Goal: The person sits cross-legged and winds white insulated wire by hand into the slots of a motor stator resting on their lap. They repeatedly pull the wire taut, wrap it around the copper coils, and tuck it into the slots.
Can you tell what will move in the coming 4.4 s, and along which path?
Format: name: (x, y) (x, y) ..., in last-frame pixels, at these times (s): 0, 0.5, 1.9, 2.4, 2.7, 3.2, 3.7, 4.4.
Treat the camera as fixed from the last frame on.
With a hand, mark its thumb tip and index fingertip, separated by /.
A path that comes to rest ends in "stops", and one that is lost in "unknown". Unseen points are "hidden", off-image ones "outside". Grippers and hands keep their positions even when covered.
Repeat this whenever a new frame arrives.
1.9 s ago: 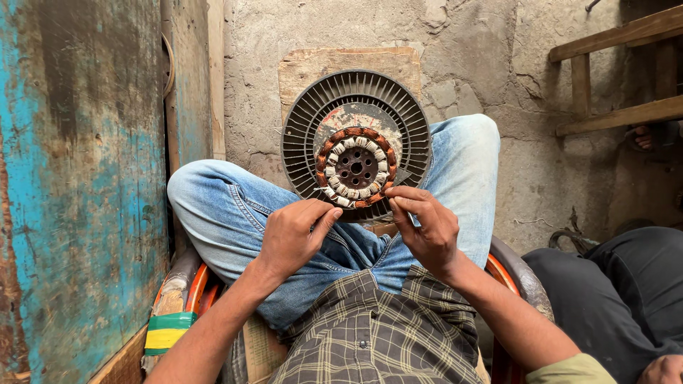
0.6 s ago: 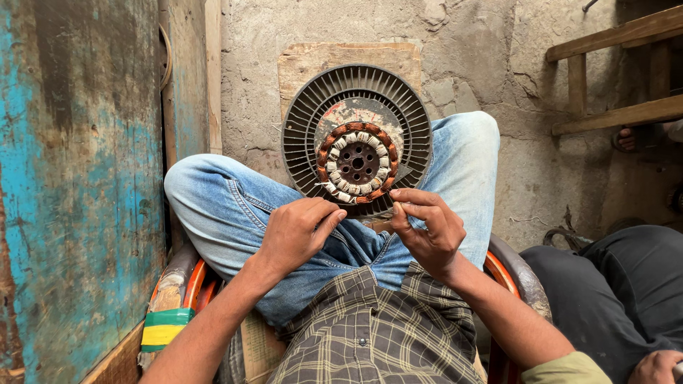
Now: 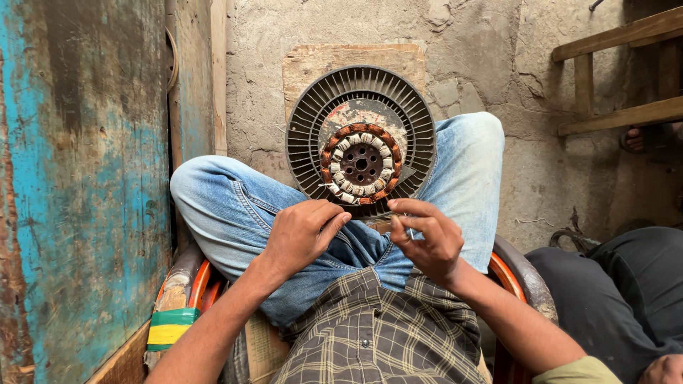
white insulated wire: (386, 199) (385, 211) (334, 228) (327, 225) (490, 185) (379, 210) (498, 174) (500, 171)
left hand: (348, 217)/(338, 216) (348, 219)/(340, 217) (370, 265)/(372, 263) (361, 270)/(373, 273) (337, 210)/(346, 224) (342, 212)/(349, 220) (331, 206)/(337, 214) (342, 214)/(344, 219)
right hand: (387, 216)/(401, 219) (385, 227)/(396, 230) (347, 340)/(325, 324) (430, 232)/(414, 226) (644, 157)/(649, 140) (384, 216)/(394, 204) (633, 144)/(627, 133) (648, 131)/(643, 126)

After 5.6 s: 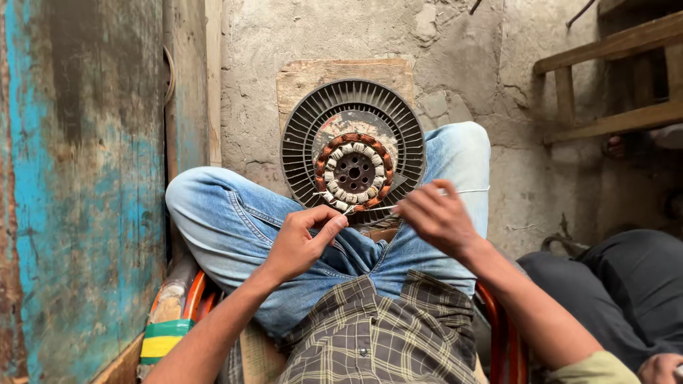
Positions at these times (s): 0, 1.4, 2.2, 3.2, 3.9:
white insulated wire: (390, 207) (408, 218) (419, 209) (492, 184) (416, 207)
left hand: (347, 221)/(349, 222) (348, 224)/(349, 224) (348, 226)/(348, 226) (346, 224)/(347, 226) (336, 208)/(340, 199)
right hand: (410, 210)/(415, 199) (442, 204)/(443, 191) (459, 198)/(454, 194) (622, 154)/(608, 152) (370, 234)/(361, 221)

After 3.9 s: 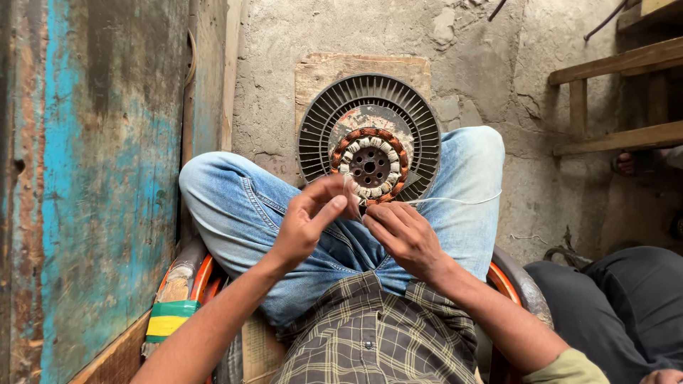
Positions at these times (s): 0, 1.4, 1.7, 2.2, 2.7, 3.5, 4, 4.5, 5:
white insulated wire: (422, 201) (362, 174) (393, 207) (371, 290) (378, 289) (360, 232) (396, 254) (331, 238) (322, 154)
left hand: (341, 200)/(345, 191) (341, 209)/(361, 194) (348, 217)/(362, 197) (345, 216)/(357, 196) (349, 214)/(360, 199) (347, 221)/(357, 213) (362, 271)/(357, 260) (292, 243)/(291, 250) (273, 207)/(244, 165)
right hand: (374, 227)/(365, 214) (364, 191)/(370, 183) (387, 214)/(401, 201) (377, 282)/(389, 267) (359, 248)/(360, 242) (341, 292)/(352, 292) (428, 249)/(423, 256) (400, 245)/(396, 240) (393, 190)/(390, 186)

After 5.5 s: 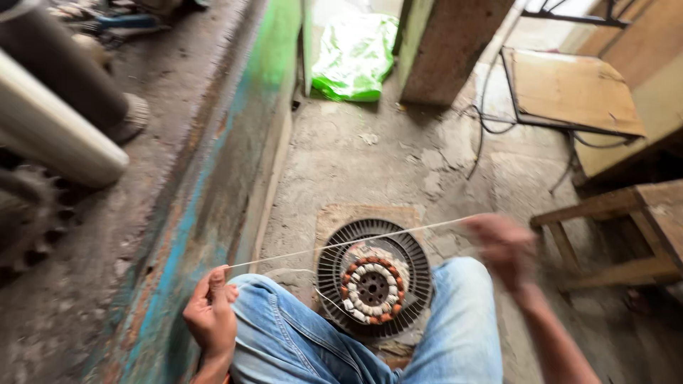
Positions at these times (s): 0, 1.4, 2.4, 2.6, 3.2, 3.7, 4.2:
white insulated wire: (341, 244) (320, 290) (354, 260) (363, 328) (338, 324) (342, 309) (334, 261)
left hand: (233, 277)/(235, 267) (286, 315)/(297, 313) (265, 281)/(256, 263) (339, 338)/(336, 305) (299, 322)/(313, 313) (332, 355)/(336, 343) (294, 294)/(281, 271)
right hand: (472, 229)/(465, 224) (388, 303)/(385, 297) (461, 258)/(459, 254) (374, 339)/(375, 334) (373, 322)/(380, 318) (345, 358)/(351, 350) (432, 280)/(428, 276)

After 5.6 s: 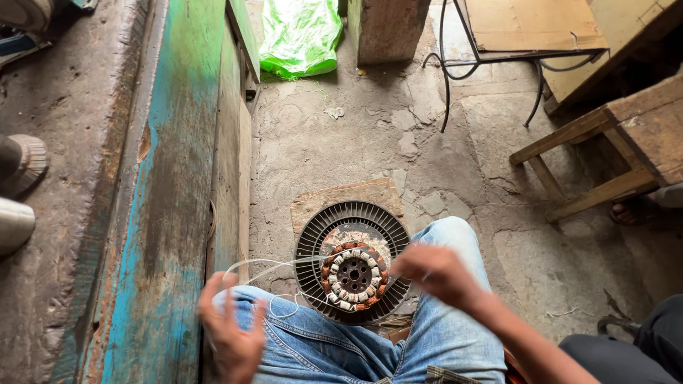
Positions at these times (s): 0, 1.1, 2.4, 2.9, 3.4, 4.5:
white insulated wire: (283, 265) (307, 324) (307, 300) (311, 291) (305, 286) (304, 287)
left hand: (264, 304)/(239, 280) (370, 367)/(367, 336) (366, 336)/(362, 321) (343, 312)/(343, 321) (331, 296)/(325, 300) (338, 301)/(333, 301)
right hand: (394, 273)/(394, 271) (371, 365)/(369, 354) (370, 333)/(367, 323) (369, 318)/(371, 311) (381, 288)/(382, 286) (388, 290)/(391, 289)

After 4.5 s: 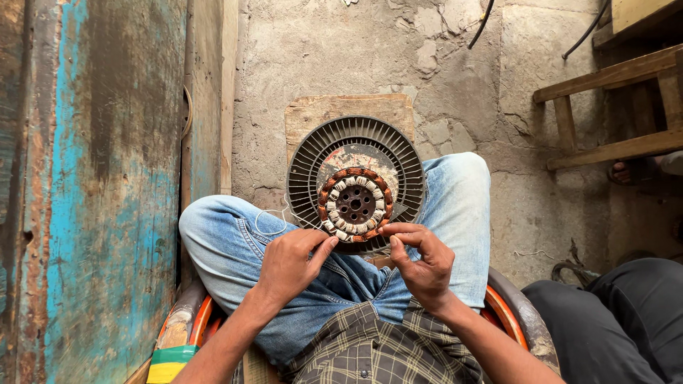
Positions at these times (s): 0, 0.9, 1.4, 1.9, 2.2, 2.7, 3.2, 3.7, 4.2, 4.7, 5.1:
white insulated wire: (299, 221) (297, 219) (300, 216) (300, 221) (328, 275) (341, 272) (471, 222) (378, 240) (471, 224) (413, 223) (376, 233)
left hand: (336, 242)/(329, 240) (336, 243)/(329, 242) (347, 258)/(359, 242) (348, 260)/(357, 249) (364, 281)/(368, 271) (360, 326)/(373, 326) (340, 242)/(344, 248) (344, 243)/(348, 248) (344, 250)/(340, 250) stops
right hand: (392, 239)/(395, 239) (388, 234)/(392, 237) (364, 229)/(366, 223) (357, 230)/(358, 218) (337, 352)/(316, 342) (381, 293)/(371, 282) (614, 164)/(637, 151) (396, 242)/(398, 234) (548, 176)/(547, 167) (488, 217)/(489, 212) (407, 237)/(413, 219)

